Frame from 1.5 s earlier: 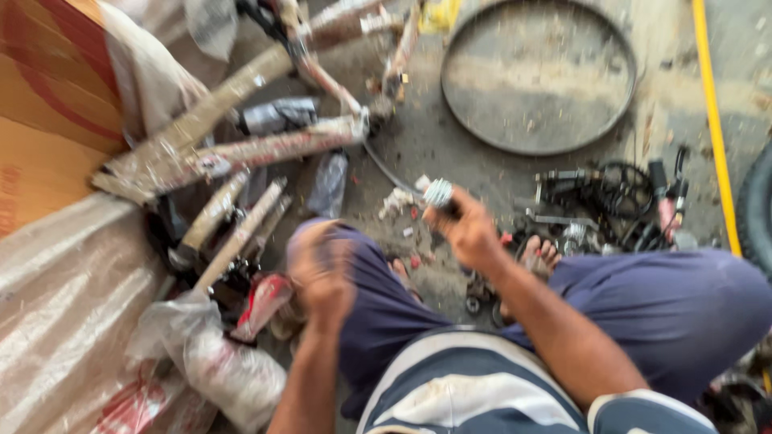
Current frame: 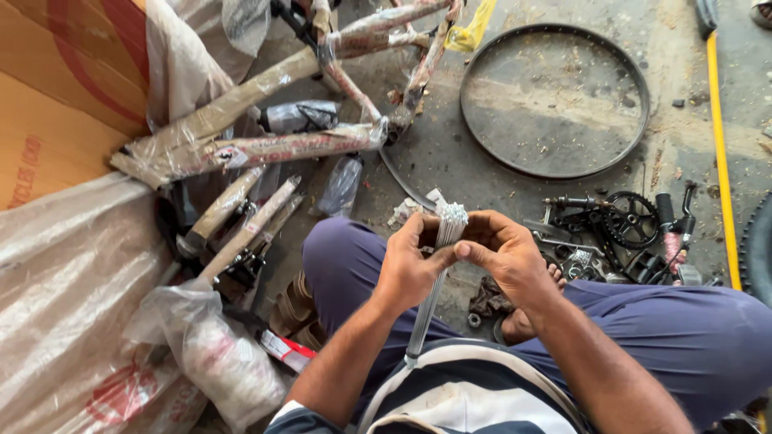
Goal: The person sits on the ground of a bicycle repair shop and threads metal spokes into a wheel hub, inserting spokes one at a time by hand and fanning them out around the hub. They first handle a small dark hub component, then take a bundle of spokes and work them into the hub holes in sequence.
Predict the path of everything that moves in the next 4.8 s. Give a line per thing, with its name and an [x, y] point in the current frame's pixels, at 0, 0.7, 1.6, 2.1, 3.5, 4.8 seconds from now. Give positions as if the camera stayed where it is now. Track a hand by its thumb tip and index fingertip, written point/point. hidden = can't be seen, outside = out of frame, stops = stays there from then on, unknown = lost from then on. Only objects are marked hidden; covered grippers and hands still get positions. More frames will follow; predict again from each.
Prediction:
large bunch of silver spokes: [433, 283] [436, 286] [446, 281] [473, 275] [543, 326] [656, 274]
left hand: [465, 247]/[450, 229] [455, 253]/[458, 232] [474, 248]/[463, 238] [498, 244]/[481, 244] [515, 336]/[515, 326] [397, 323]/[395, 333]
right hand: [462, 248]/[457, 224] [471, 249]/[469, 236] [474, 241]/[474, 248] [515, 228]/[512, 228] [555, 338]/[559, 342] [719, 216]/[680, 234]

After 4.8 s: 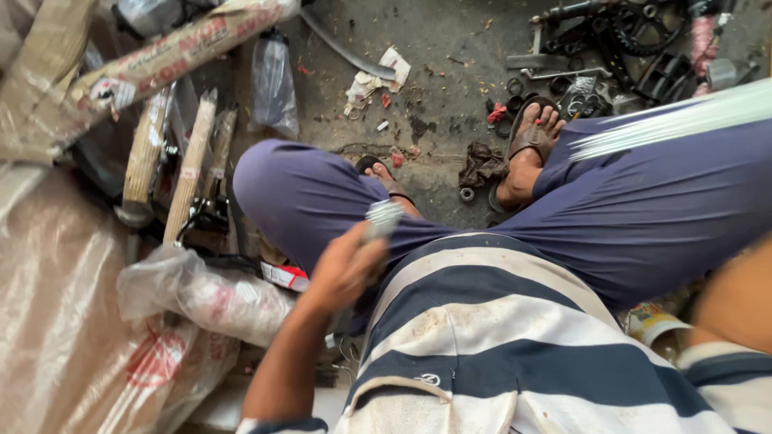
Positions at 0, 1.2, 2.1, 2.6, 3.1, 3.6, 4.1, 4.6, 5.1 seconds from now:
red and clear plastic spoke packet: [285, 276] [285, 276] [285, 276] [285, 276] [285, 276] [285, 276] [331, 273] [315, 307] [289, 305]
large bunch of silver spokes: [688, 121] outside [737, 134] [617, 24] [507, 32] [568, 117] [558, 116] [521, 105] [521, 96]
slim tied bundle of silver spokes: [368, 247] [297, 248] stops
black wheel hub with axle: [569, 11] [569, 11] [528, 22] [440, 10] [473, 82] [529, 96] [526, 102] [494, 109] [498, 106]
left hand: [376, 242]/[378, 249] [356, 35]/[345, 11] [528, 37]/[513, 19] outside/[443, 3] [467, 68]/[458, 50] [370, 178]/[354, 157] [289, 260]/[304, 272] [310, 276]/[303, 268] [301, 270]/[295, 260]
right hand: outside/[733, 48] outside [767, 89]/[736, 124] [597, 52]/[581, 64] [511, 86]/[510, 89] [533, 74]/[527, 81] [526, 87]/[526, 93] [495, 106]/[501, 87] [499, 108]/[503, 89]

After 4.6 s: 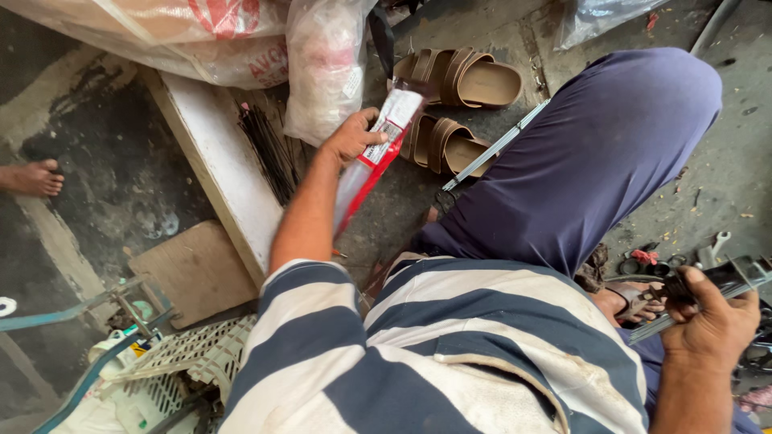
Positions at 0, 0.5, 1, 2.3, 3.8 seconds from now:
red and clear plastic spoke packet: [372, 163] [379, 145] [378, 144] [452, 113] [452, 113]
large bunch of silver spokes: [706, 303] [720, 302] [723, 301] outside [690, 231]
black wheel hub with axle: [700, 283] [710, 292] [717, 291] hidden hidden
left hand: [392, 135]/[395, 121] [410, 131]/[417, 118] [410, 131]/[417, 118] outside outside
right hand: [689, 275]/[715, 274] [692, 280]/[715, 277] [691, 275]/[715, 276] [673, 209]/[699, 199] outside

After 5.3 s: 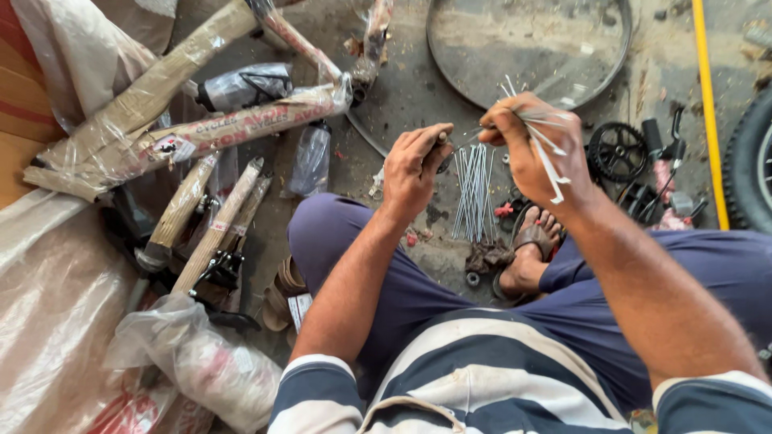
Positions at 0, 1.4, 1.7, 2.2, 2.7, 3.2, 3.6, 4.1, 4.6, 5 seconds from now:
handful of silver spokes: [531, 133] [515, 189] [536, 161] [531, 145] [505, 145] [495, 151] [482, 172] [516, 137] [510, 139] [518, 128]
left hand: [449, 148]/[446, 125] [437, 138]/[438, 116] stops
right hand: [498, 113]/[491, 122] [491, 171]/[486, 180] [511, 150]/[503, 154] [504, 134]/[495, 137] [478, 135]/[473, 140] [468, 142]/[470, 144] [468, 167]/[459, 154] [492, 125]/[484, 120] [485, 128]/[477, 123] [494, 119]/[487, 122]

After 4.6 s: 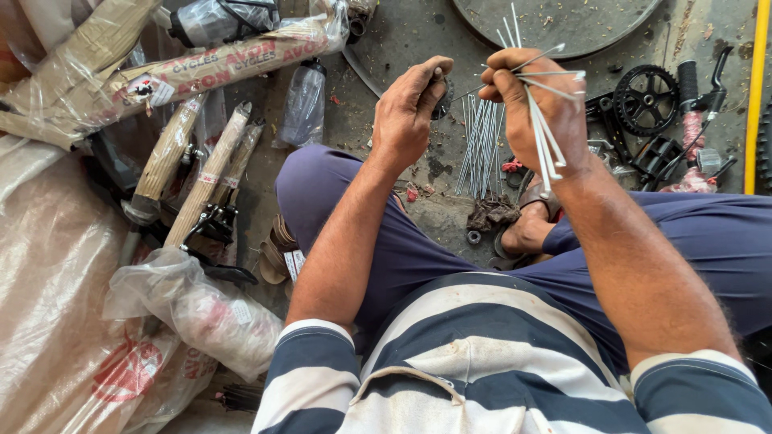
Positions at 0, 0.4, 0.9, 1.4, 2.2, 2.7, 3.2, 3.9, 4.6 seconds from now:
black wheel hub with axle: [438, 93] [437, 93] [441, 94] [437, 95] [439, 95] [441, 102] [442, 102] [441, 115] [437, 108]
handful of silver spokes: [526, 84] [537, 71] [521, 69] [545, 64] [483, 98] [533, 51] [502, 48] [589, 87] [547, 107]
left hand: [445, 84]/[446, 61] [443, 84]/[446, 62] [446, 86]/[449, 64] [439, 81]/[444, 61] [435, 85]/[447, 66] [432, 95]/[445, 76] [430, 98]/[443, 77] [462, 107]/[448, 92] [468, 97]/[443, 96]
right hand: [498, 70]/[489, 64] [510, 59]/[500, 62] [495, 60]/[484, 67] [521, 47]/[499, 53] [472, 81]/[471, 75] [499, 42]/[485, 48] [462, 62]/[464, 62] [546, 88]/[529, 98] [512, 103]/[499, 113]

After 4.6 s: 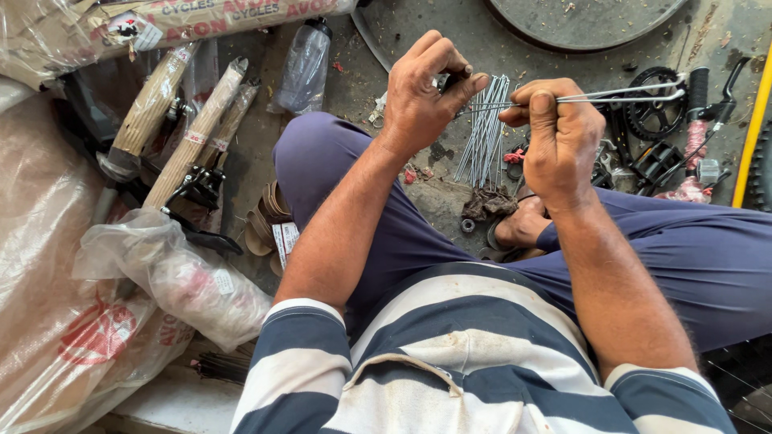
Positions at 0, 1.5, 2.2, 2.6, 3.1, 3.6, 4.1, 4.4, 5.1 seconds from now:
black wheel hub with axle: [454, 87] [451, 77] [455, 65] [443, 81] [437, 69] [453, 63] [464, 70] stops
handful of silver spokes: [573, 99] [538, 99] hidden hidden hidden hidden hidden hidden hidden
small bunch of silver spokes: hidden hidden hidden hidden [522, 103] [665, 37] [603, 48] [592, 51] [598, 46]
left hand: [488, 79]/[461, 74] [482, 68]/[458, 69] [475, 68]/[459, 58] [468, 80]/[459, 66] [466, 63]/[454, 52] [475, 56]/[464, 41] [491, 62]/[478, 47] [488, 62]/[476, 47] [482, 62]/[475, 40]
right hand: [536, 90]/[520, 100] [497, 93]/[490, 86] [505, 91]/[510, 83] [486, 130]/[504, 123] [505, 104]/[511, 111] [646, 33]/[619, 41] [590, 41]/[565, 55] [563, 45]/[543, 58] [577, 36]/[554, 54]

